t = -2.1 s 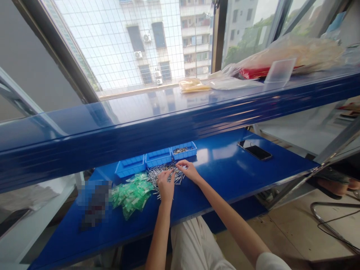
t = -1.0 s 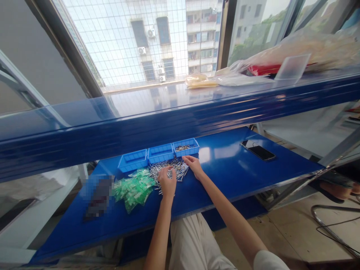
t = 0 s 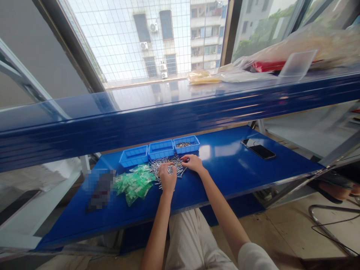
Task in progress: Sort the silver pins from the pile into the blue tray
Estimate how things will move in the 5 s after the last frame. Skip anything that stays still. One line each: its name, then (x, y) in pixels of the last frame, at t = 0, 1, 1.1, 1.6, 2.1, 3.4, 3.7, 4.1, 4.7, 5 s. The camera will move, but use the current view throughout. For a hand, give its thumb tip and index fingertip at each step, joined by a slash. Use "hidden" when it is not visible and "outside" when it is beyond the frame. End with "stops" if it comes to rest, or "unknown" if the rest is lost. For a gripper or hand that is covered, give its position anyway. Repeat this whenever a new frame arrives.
right hand: (183, 163)/(181, 160) (181, 155)/(179, 156) (180, 156)/(178, 157) (178, 158)/(177, 160) (182, 154)/(180, 154) (179, 164)/(178, 163) stops

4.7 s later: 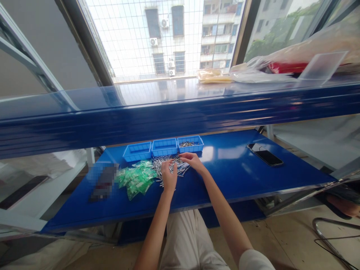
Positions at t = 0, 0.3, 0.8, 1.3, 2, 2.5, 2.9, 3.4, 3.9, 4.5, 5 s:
silver pin: (179, 156) (177, 158) (177, 158) (182, 154) (186, 147) hidden hidden hidden hidden hidden hidden
left hand: (176, 164)/(174, 160) (175, 163)/(175, 162) (177, 164)/(177, 164) (171, 164)/(170, 160) (170, 166)/(171, 162) (177, 188)/(170, 168) (172, 175)/(171, 165) (190, 175)/(191, 173) (181, 171)/(182, 171) (172, 158)/(172, 155) (169, 160)/(170, 156)
right hand: (181, 159)/(178, 157) (180, 161)/(177, 158) (179, 160)/(177, 158) (183, 154)/(182, 154) (187, 149)/(185, 147) (187, 150)/(186, 149) (187, 156)/(186, 153) (185, 157)/(184, 157) (182, 161)/(183, 160) (186, 154)/(184, 158) (184, 163)/(185, 162)

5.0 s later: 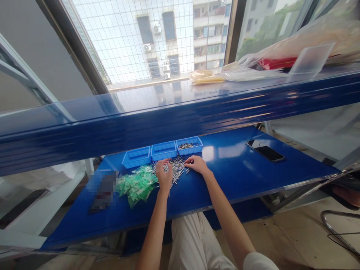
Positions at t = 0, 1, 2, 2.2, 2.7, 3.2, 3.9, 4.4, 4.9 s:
silver pin: (184, 164) (179, 161) (185, 147) hidden hidden hidden hidden hidden hidden
left hand: (169, 163)/(170, 160) (176, 164)/(176, 164) (174, 163)/(173, 159) (174, 163)/(174, 160) (178, 169)/(180, 167) (177, 167)/(178, 169) (172, 163)/(175, 165) (174, 163)/(176, 164) (175, 163)/(176, 163)
right hand: (185, 165)/(185, 164) (179, 160)/(179, 163) (186, 150)/(185, 147) (185, 153)/(183, 150) (180, 167)/(181, 164) (183, 164)/(181, 163) (180, 169)/(178, 167) stops

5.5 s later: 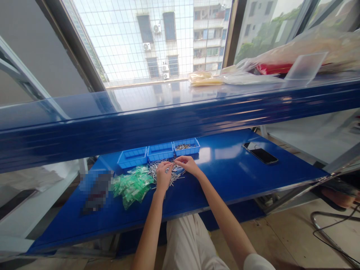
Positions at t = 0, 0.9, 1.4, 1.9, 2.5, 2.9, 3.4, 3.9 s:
silver pin: (174, 161) (180, 151) hidden hidden hidden hidden hidden hidden
silver pin: hidden hidden hidden (177, 160) (174, 161) (184, 152) hidden hidden
left hand: (174, 165)/(174, 165) (171, 166)/(172, 164) (172, 167)/(173, 167) (173, 168)/(174, 170) (174, 165)/(175, 164) (172, 166)/(174, 164) (172, 166)/(174, 165) (164, 164)/(167, 161)
right hand: (175, 162)/(174, 163) (181, 154)/(180, 151) (174, 168)/(174, 167) (177, 160)/(177, 162) (176, 162)/(175, 162) (184, 152)/(182, 151) (184, 155)/(182, 154) (179, 166)/(179, 164)

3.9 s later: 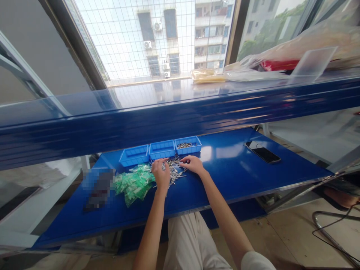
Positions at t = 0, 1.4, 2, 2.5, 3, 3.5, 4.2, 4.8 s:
silver pin: hidden hidden (178, 163) (177, 156) (176, 157) (175, 158) (175, 159) (183, 154)
left hand: (166, 163)/(168, 159) (167, 163)/(170, 161) (168, 163)/(171, 162) (171, 161)/(170, 156) (174, 162)/(173, 161) (175, 162)/(174, 163) stops
right hand: (180, 165)/(181, 163) (179, 166)/(179, 165) (178, 166)/(177, 164) (179, 159)/(178, 156) (178, 159)/(177, 156) (177, 161)/(175, 160) (177, 160)/(176, 160) (183, 154)/(183, 155)

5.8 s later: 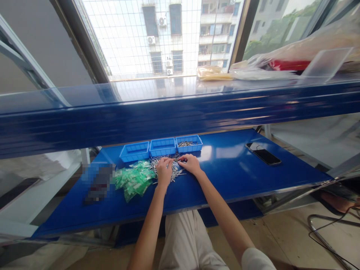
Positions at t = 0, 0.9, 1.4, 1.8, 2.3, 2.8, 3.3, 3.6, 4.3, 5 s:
silver pin: (178, 160) (180, 152) (177, 156) (175, 157) (176, 155) (182, 153) (184, 146) hidden hidden hidden
right hand: (179, 162)/(179, 161) (180, 153)/(180, 152) (178, 157)/(178, 157) (177, 159)/(176, 158) (178, 158)/(176, 156) (182, 152)/(180, 153) (185, 147)/(183, 145) (181, 155)/(181, 153) (178, 161)/(178, 161) (179, 155)/(179, 155)

